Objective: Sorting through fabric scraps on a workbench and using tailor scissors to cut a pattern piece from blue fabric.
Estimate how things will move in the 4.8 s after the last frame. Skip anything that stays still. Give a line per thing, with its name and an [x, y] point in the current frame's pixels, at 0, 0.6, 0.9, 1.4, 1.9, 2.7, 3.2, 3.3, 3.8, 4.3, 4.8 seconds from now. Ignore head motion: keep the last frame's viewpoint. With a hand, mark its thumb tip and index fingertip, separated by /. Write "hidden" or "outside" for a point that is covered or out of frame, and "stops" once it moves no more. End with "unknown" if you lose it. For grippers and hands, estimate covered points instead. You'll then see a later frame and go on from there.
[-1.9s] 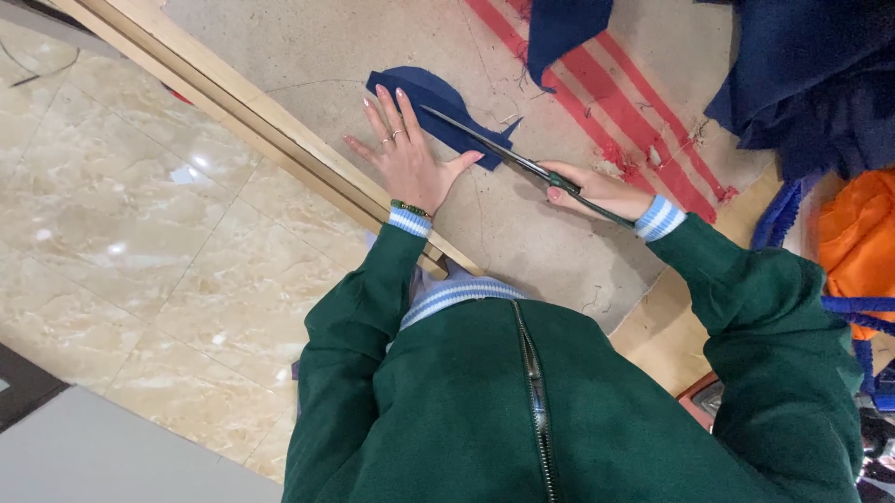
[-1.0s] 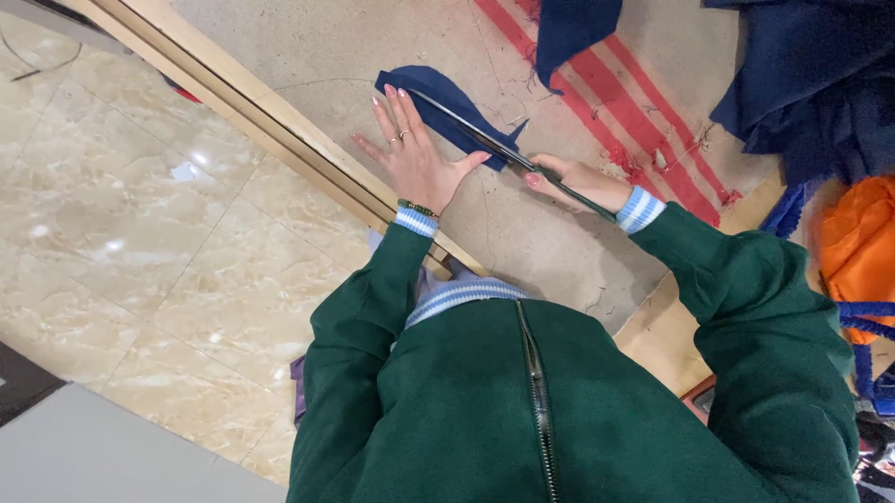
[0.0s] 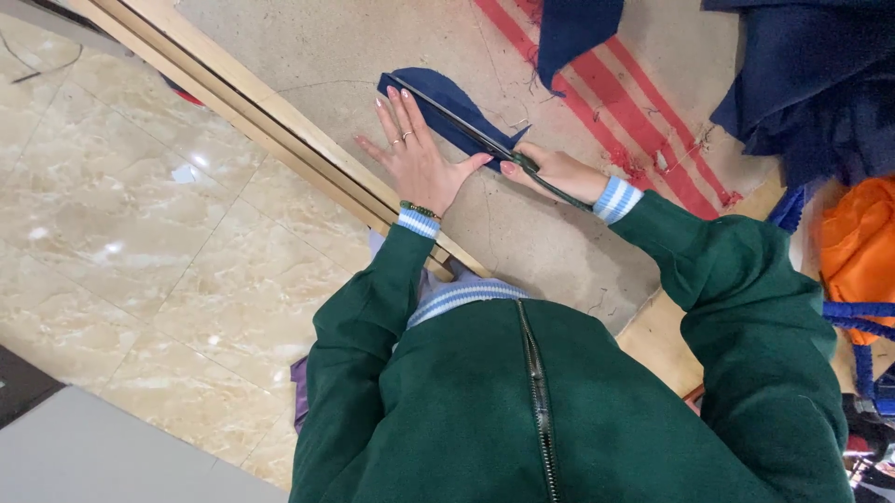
tailor scissors: [499, 149] [493, 140] [559, 118] [560, 192] [581, 230] [595, 278] [604, 237] [607, 232] [559, 250] [521, 235] [501, 221]
blue fabric pattern piece: [445, 127] [443, 125] [443, 136] [451, 141] [510, 217] [541, 195] [475, 175] [475, 175] [410, 126] [406, 128] [427, 152]
left hand: [498, 156]/[405, 93] [497, 155]/[407, 93] [436, 139]/[374, 106] [404, 103]/[391, 105] [547, 212]/[553, 195] [497, 216]/[483, 201] [415, 162]/[404, 130] [415, 166]/[407, 133] [338, 83]/[330, 49] [458, 180]/[455, 174] [466, 219]/[465, 215]
right hand: [499, 165]/[521, 175] [501, 156]/[502, 171] [576, 144]/[554, 164] [583, 220]/[558, 236] [601, 254]/[561, 262] [587, 301]/[573, 293] [572, 262]/[607, 262] [572, 254]/[603, 251] [543, 279]/[561, 259] [549, 274]/[515, 255] [527, 247]/[500, 244]

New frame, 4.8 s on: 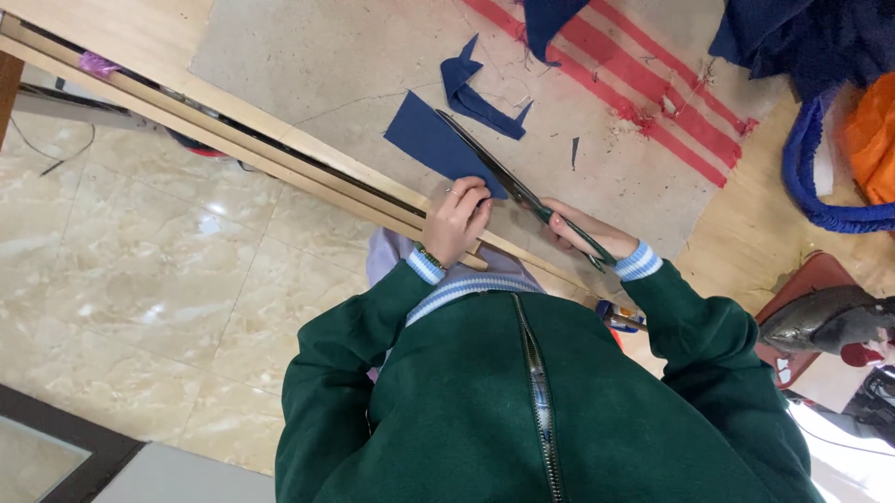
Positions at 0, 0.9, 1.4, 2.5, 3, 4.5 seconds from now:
tailor scissors: [523, 194] [514, 187] [501, 178] [492, 166] [501, 160] [593, 264]
left hand: [491, 199]/[489, 196] [492, 200]/[490, 197] [490, 201]/[489, 198] [487, 203]/[487, 199] [492, 207]/[487, 201] [491, 240]/[494, 216]
right hand: [554, 213]/[526, 217] [528, 205]/[518, 203] [507, 193]/[502, 188] [502, 182]/[494, 176] [509, 181]/[509, 176] [638, 295]/[602, 273]

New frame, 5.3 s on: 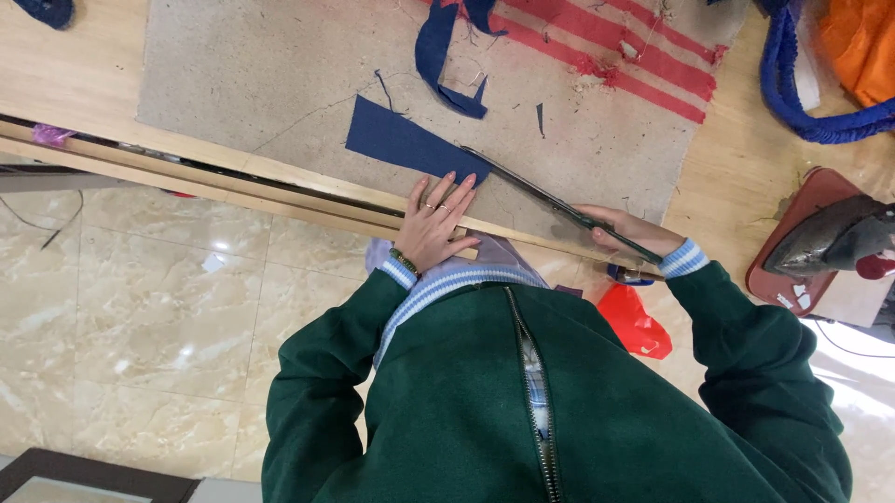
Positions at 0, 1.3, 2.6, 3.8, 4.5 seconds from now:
tailor scissors: [562, 208] [568, 194] [491, 214] [475, 198] [472, 190]
blue fabric pattern piece: [414, 147] [424, 156] [409, 173] stops
left hand: [483, 237]/[477, 190] [402, 158]/[394, 143] [434, 181]/[439, 184] [436, 190]/[443, 183] [437, 189]/[443, 182]
right hand: [585, 231]/[564, 209] [588, 218]/[565, 203] [516, 229]/[488, 221] [488, 211]/[474, 208] [480, 209]/[472, 200]

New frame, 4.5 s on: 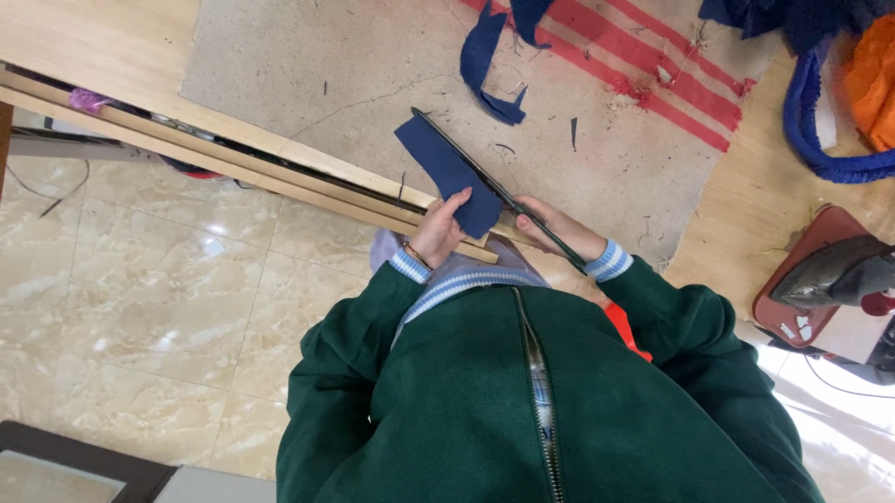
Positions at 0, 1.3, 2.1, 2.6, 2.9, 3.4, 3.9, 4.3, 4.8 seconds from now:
tailor scissors: [503, 194] [668, 160] [674, 160] stops
blue fabric pattern piece: [450, 173] [523, 170] [538, 176] [536, 177] [538, 176] [553, 178] [579, 180] stops
left hand: [471, 190]/[475, 184] [486, 156]/[484, 141] [471, 169]/[482, 171] [459, 168]/[478, 169] [491, 162]/[478, 161] [511, 174]/[527, 171] [567, 181]/[594, 180] [553, 183]/[589, 180] [559, 183]/[592, 180]
right hand: [514, 213]/[503, 204] [664, 187]/[697, 170] [602, 186]/[595, 180] [596, 197]/[593, 184] [600, 186]/[598, 182] [598, 181]/[607, 169] [602, 184]/[608, 172] [689, 218]/[710, 191] [663, 217]/[696, 199]

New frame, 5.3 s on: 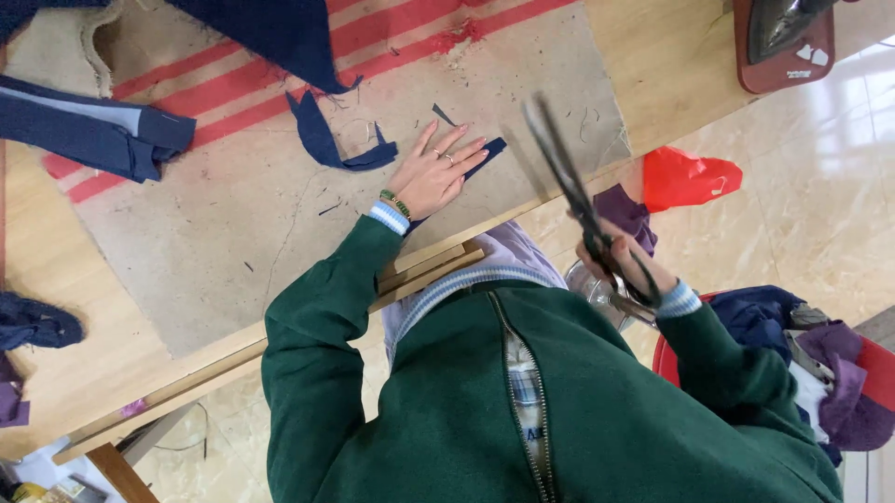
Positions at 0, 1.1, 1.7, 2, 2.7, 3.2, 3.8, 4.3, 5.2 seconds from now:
tailor scissors: [582, 207] [554, 218] [574, 82] [552, 64] [553, 64] [553, 64] [541, 61] [552, 66] [500, 151]
blue fabric pattern piece: [475, 163] [475, 167] [449, 164] [449, 166] [448, 161] [428, 173] [316, 211] stops
left hand: [465, 174]/[491, 151] [467, 174]/[493, 150] [446, 179]/[431, 142] [445, 183]/[429, 169] [401, 162]/[389, 144] [379, 197]/[342, 185] [286, 233]/[251, 228] [392, 221]/[377, 202] [394, 212]/[381, 202]
right hand: [617, 236]/[573, 252] [558, 235]/[555, 240] [557, 123]/[590, 85] [557, 113]/[574, 61] [486, 159]/[489, 138] [502, 123]/[500, 113] [537, 109]/[538, 81] [588, 135]/[587, 71] [546, 185]/[502, 153]

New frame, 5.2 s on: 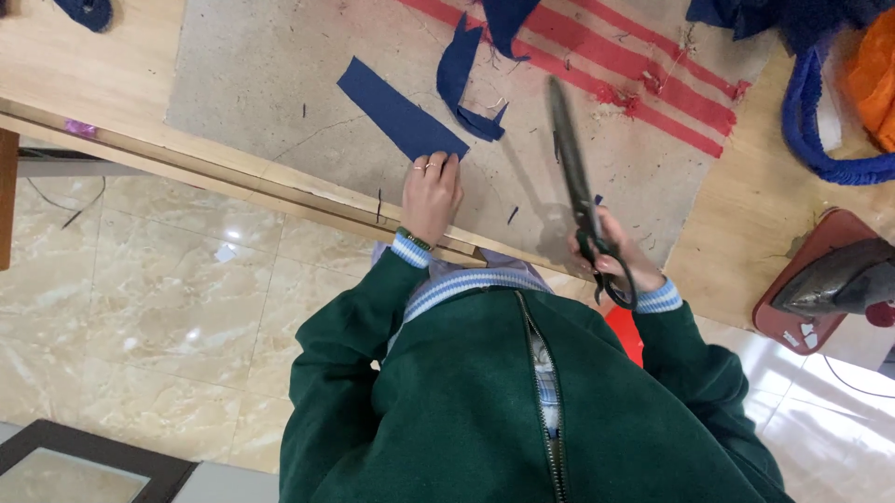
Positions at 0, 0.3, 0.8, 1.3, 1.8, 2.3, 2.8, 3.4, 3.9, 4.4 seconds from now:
tailor scissors: [583, 207] [560, 228] [534, 215] [533, 209] [517, 195] [516, 194] [511, 190] [553, 170] [542, 199] [523, 207]
blue fabric pattern piece: [401, 116] [402, 115] [409, 124] [410, 122] [411, 123] [410, 122] [411, 122] [416, 130] [393, 86] [384, 127]
curved blue fabric offcut: [454, 77] [454, 77] [454, 77] [454, 77] [454, 77] [454, 77] [454, 77] [487, 54] stops
left hand: [456, 176]/[454, 160] [454, 158]/[455, 155] [462, 169]/[464, 165] [462, 168]/[465, 169] [465, 170]/[466, 170] [465, 170]/[467, 169] [466, 172]/[467, 170] [379, 118]/[389, 97] [375, 54]/[375, 69] [407, 153]/[406, 152]
right hand: [592, 261]/[577, 210] [589, 256]/[551, 232] [550, 227]/[523, 197] [543, 222]/[524, 198] [524, 208]/[511, 188] [519, 212]/[509, 185] [520, 206]/[509, 185] [567, 204]/[547, 198] [555, 227]/[533, 215] [541, 223]/[522, 206]

